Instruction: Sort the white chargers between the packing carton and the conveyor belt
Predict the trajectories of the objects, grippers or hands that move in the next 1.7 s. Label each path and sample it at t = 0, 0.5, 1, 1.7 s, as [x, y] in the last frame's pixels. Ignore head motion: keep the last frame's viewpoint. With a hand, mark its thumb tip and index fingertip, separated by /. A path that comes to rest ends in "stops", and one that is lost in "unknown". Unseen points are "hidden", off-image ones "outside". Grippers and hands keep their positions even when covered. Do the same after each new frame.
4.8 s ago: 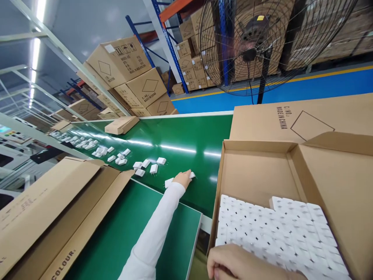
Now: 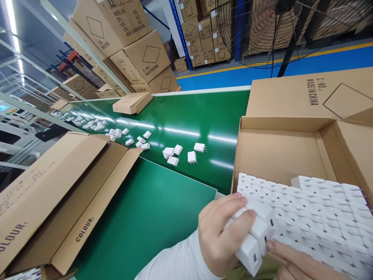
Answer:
left hand: [249, 223]/[252, 213] [245, 217]/[249, 210] [258, 231]/[257, 217] [259, 231]/[260, 216]

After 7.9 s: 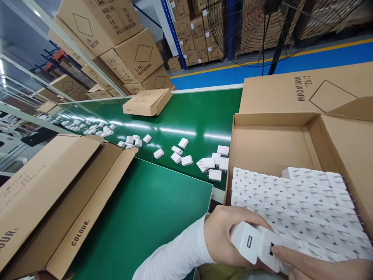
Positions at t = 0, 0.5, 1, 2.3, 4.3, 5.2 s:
bunch of three white chargers: [261, 246] [260, 242] hidden [245, 209] hidden hidden
pair of white chargers: hidden hidden hidden hidden [209, 164] [201, 170]
white charger: hidden hidden hidden hidden [211, 150] [213, 142]
left hand: outside/[276, 236] outside/[274, 238] [174, 194]/[179, 192] [236, 200]/[250, 185] [210, 166]/[204, 163] [200, 176]/[200, 158]

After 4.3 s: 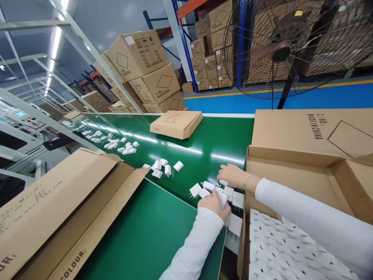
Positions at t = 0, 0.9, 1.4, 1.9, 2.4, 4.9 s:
pair of white chargers: [221, 198] [218, 211] [246, 228] hidden hidden hidden
white charger: [224, 181] [226, 174] [269, 234] [272, 194] hidden hidden
pair of white chargers: hidden hidden [203, 195] [203, 195] hidden [331, 226]
left hand: [223, 202]/[216, 196] [215, 217]/[218, 197] [244, 238]/[241, 209] [257, 197]/[260, 187] [213, 187]/[216, 178] [294, 200]/[319, 235]
right hand: [227, 180]/[223, 182] [231, 181]/[227, 177] [256, 233]/[243, 218] [274, 200]/[276, 199] [249, 183]/[246, 185] outside/[343, 232]

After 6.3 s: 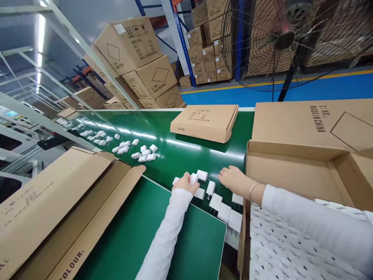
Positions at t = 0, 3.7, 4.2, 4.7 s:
white charger: hidden [213, 199] [222, 203] [233, 207]
left hand: [195, 184]/[191, 183] [296, 188]/[295, 192] [215, 205]/[212, 192] [232, 212]/[236, 194]
right hand: [231, 182]/[224, 182] [309, 187]/[303, 196] [236, 190]/[233, 190] [258, 180]/[253, 185]

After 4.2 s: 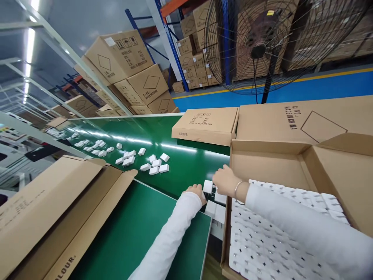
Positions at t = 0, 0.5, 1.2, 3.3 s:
white charger: [205, 197] [212, 199] [238, 173] hidden
pair of white chargers: hidden [228, 181] [247, 170] hidden
left hand: [203, 201]/[200, 190] [210, 202]/[212, 186] [237, 180]/[241, 168] [200, 197]/[198, 186]
right hand: [219, 186]/[217, 186] [229, 172]/[227, 177] [247, 172]/[251, 167] [213, 199]/[209, 194]

